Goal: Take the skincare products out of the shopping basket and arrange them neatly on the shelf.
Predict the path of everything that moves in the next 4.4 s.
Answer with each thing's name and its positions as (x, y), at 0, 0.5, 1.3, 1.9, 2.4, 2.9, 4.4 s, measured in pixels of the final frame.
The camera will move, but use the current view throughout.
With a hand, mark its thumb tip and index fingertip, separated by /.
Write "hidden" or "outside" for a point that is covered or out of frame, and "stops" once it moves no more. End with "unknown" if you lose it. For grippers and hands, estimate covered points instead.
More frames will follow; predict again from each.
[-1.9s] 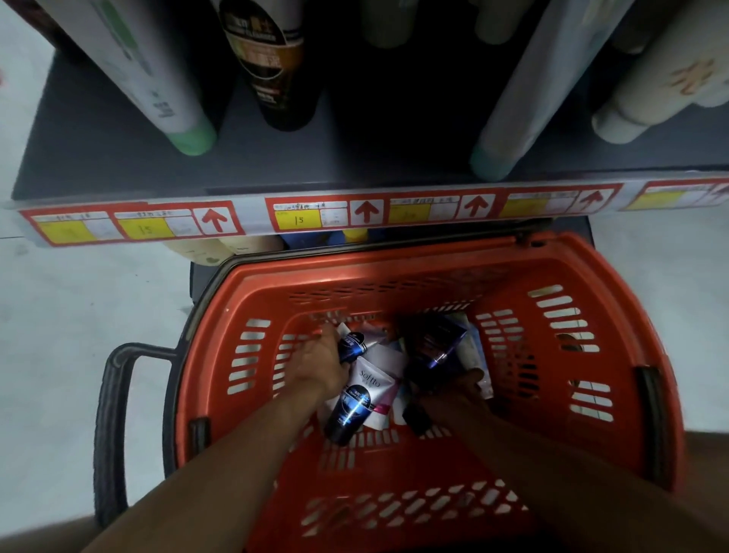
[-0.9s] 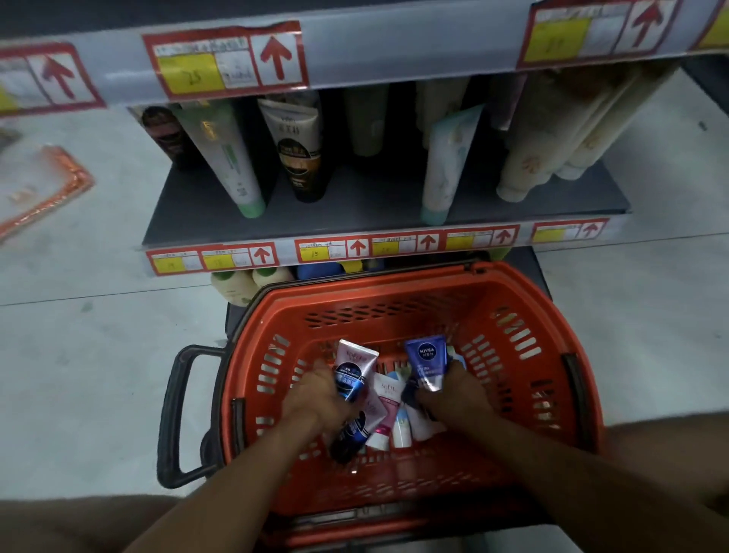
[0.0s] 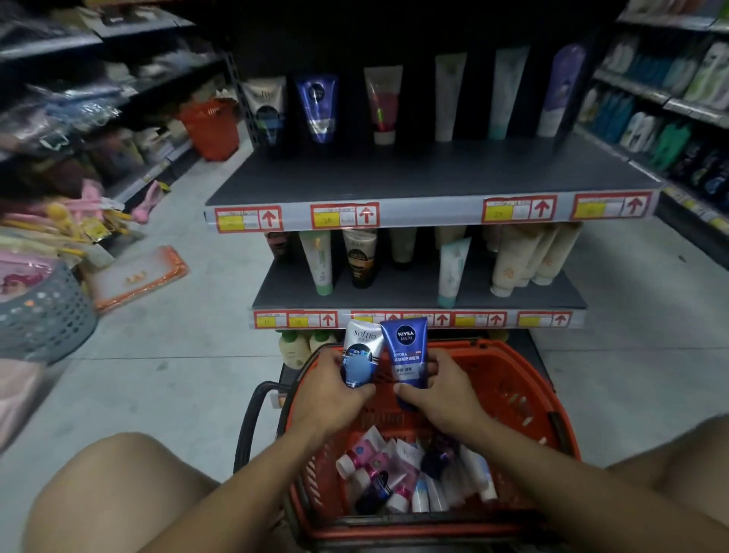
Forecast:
silver and black Softto tube: (360, 355) (326, 299) (255, 138) (252, 142) (252, 135) (263, 122) (263, 121)
blue Nivea Men tube: (407, 352) (382, 294) (332, 137) (322, 139) (320, 134) (317, 120) (313, 116)
left hand: (375, 386)/(346, 359) (355, 329)/(312, 304) (283, 165)/(232, 141) (280, 166)/(235, 149) (277, 171)/(244, 159) (287, 156)/(257, 146) (282, 151)/(259, 146)
right hand: (394, 392)/(413, 360) (365, 334)/(392, 301) (314, 178)/(343, 147) (306, 181)/(335, 152) (307, 178)/(330, 169) (303, 164)/(326, 149) (308, 157)/(325, 155)

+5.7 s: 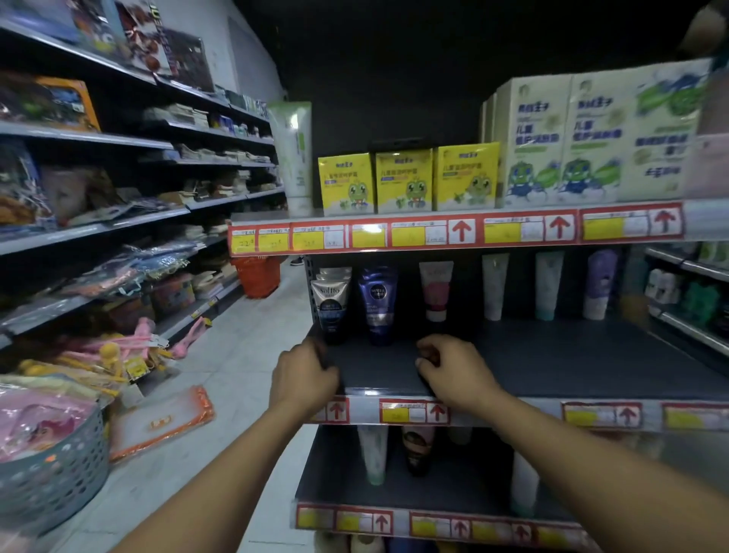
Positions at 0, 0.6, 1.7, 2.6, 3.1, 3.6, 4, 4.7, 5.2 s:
left hand: (330, 370)/(325, 358) (406, 416)/(399, 388) outside outside outside outside outside outside outside/(397, 535)
right hand: (418, 361)/(419, 344) (487, 409)/(483, 401) outside outside outside outside outside outside outside

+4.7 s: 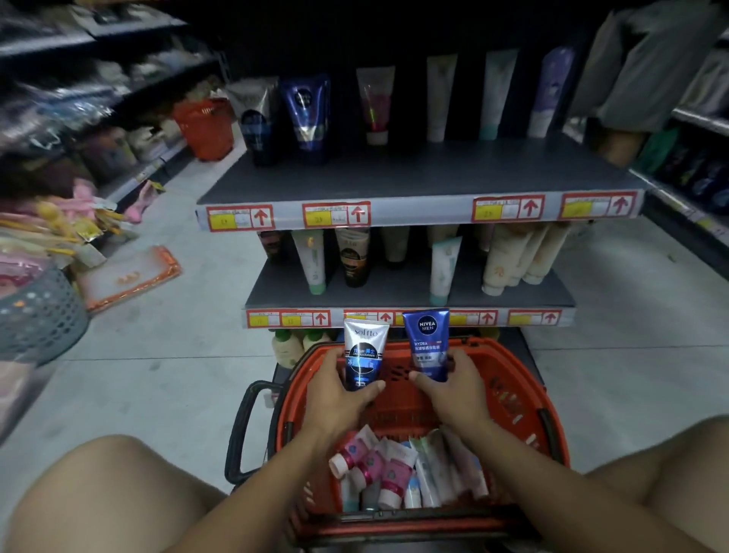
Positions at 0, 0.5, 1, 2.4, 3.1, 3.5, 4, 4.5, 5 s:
silver and black Softto tube: (363, 353) (325, 307) (268, 237) (248, 134) (243, 125) stops
blue Nivea Men tube: (428, 344) (419, 297) (366, 227) (315, 133) (297, 125) stops
left hand: (383, 384)/(357, 355) (354, 335)/(315, 304) (308, 270)/(267, 238) (279, 172)/(242, 151) (273, 166)/(243, 150) (267, 160)/(239, 148) (264, 160)/(237, 147) (263, 160)/(235, 147) (253, 172)/(244, 149)
right hand: (409, 374)/(432, 359) (398, 332)/(421, 314) (344, 267)/(372, 245) (307, 179)/(333, 154) (289, 169)/(317, 138) (296, 169)/(314, 157) (294, 169)/(312, 157) (294, 166)/(314, 158) (312, 178)/(319, 162)

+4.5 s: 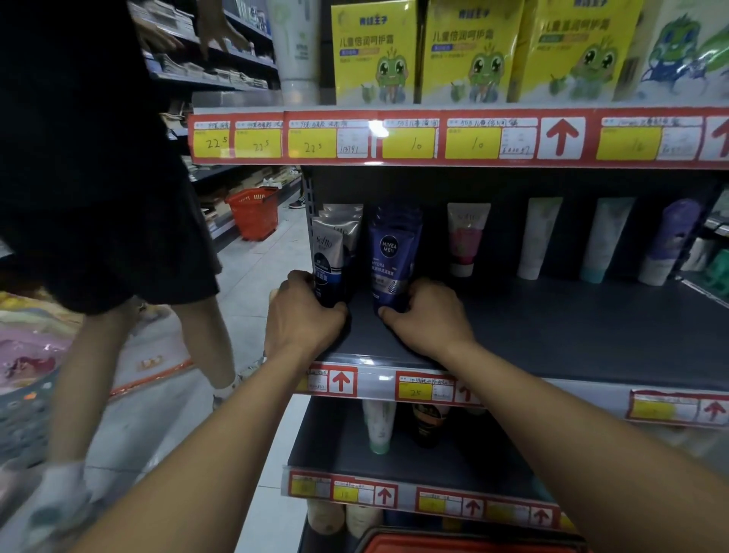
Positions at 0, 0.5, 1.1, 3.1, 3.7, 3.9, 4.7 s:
left hand: (343, 300)/(311, 280) (337, 325)/(329, 296) (444, 398)/(441, 358) outside outside outside outside
right hand: (379, 309)/(399, 298) (408, 336)/(414, 313) (482, 419)/(484, 378) outside outside outside outside

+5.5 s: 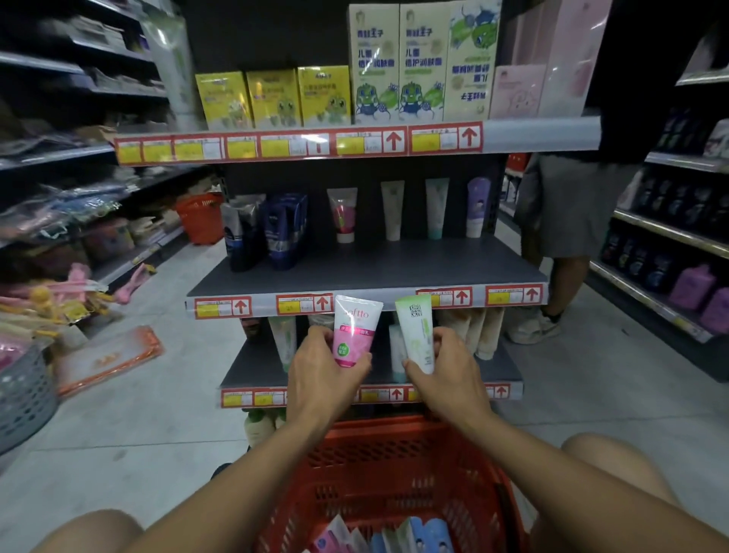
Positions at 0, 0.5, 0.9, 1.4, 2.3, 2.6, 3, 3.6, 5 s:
pink and white Softto tube: (354, 332) (347, 275) (346, 228) (350, 240) (345, 219) (345, 217) (345, 216) (344, 216) (344, 222)
white and green tube: (417, 333) (407, 275) (408, 236) (407, 242) (399, 219) stops
left hand: (370, 354)/(339, 340) (363, 293)/(331, 278) (365, 241)/(331, 231) (371, 261)/(332, 246) (360, 242)/(332, 233) (360, 238)/(332, 231) (358, 233)/(334, 235) (355, 236)/(332, 236) (341, 247)/(330, 238)
right hand: (402, 360)/(428, 335) (394, 298)/(419, 274) (390, 252)/(416, 234) (392, 266)/(416, 253) (384, 243)/(404, 239) (382, 241)/(399, 243) (384, 239)/(398, 244) (386, 240)/(400, 243) (387, 258)/(397, 249)

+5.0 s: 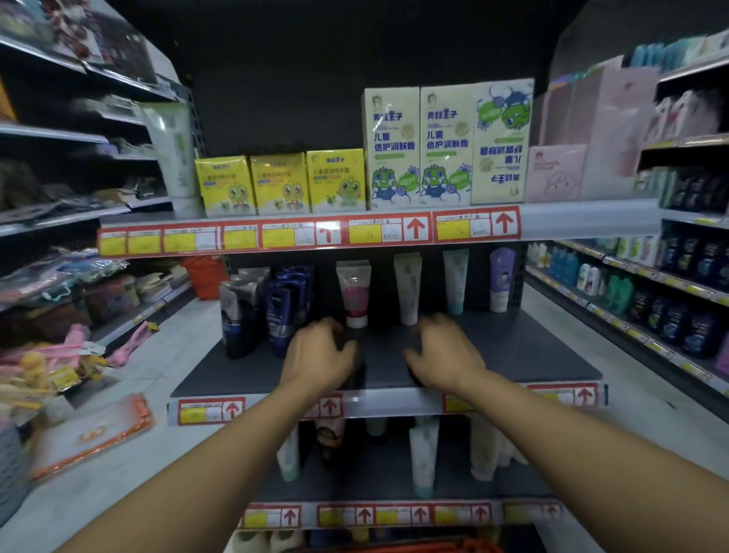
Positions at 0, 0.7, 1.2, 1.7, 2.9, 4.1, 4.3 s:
left hand: (352, 339)/(340, 325) (340, 398)/(330, 383) (349, 504)/(344, 495) outside outside outside outside
right hand: (406, 350)/(418, 336) (405, 403)/(411, 383) (405, 505)/(405, 492) outside outside outside outside

